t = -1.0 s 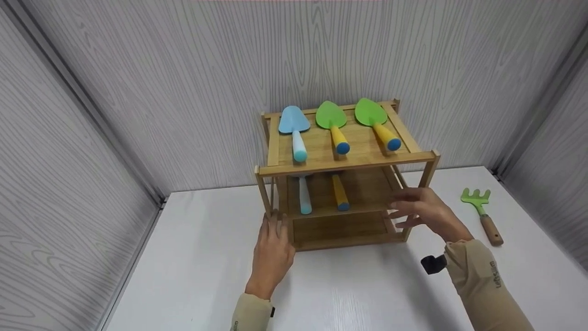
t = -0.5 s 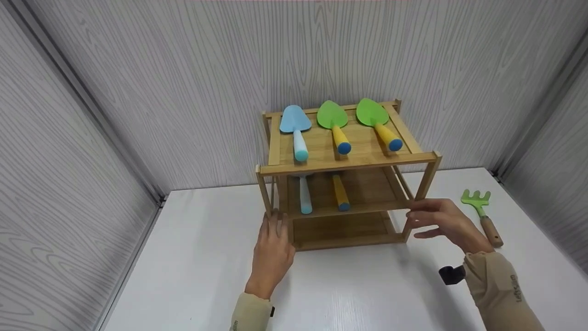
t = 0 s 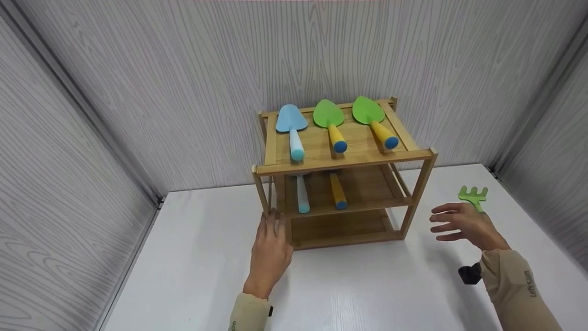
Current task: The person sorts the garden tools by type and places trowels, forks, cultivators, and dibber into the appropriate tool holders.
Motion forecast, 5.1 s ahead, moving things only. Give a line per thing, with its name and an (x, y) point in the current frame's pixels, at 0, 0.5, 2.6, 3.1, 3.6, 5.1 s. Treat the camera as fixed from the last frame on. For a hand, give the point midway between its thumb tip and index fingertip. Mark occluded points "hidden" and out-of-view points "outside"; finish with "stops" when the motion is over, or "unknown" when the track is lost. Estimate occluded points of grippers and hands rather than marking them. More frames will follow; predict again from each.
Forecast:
green hand rake with wooden handle: (480, 211) (480, 211) hidden (469, 225) (464, 216) (455, 221)
right hand: (425, 211) (449, 210) unknown

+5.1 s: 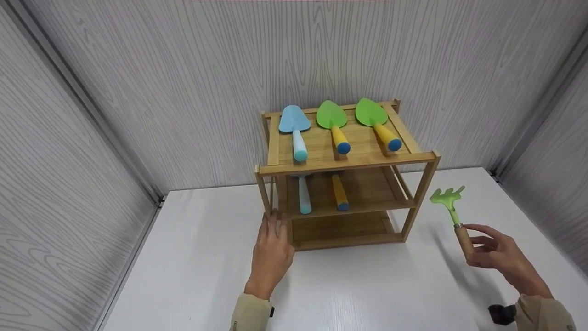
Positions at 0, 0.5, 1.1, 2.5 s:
green hand rake with wooden handle: (458, 224) (455, 227) (440, 240) hidden
right hand: (458, 234) (455, 240) (443, 248) unknown

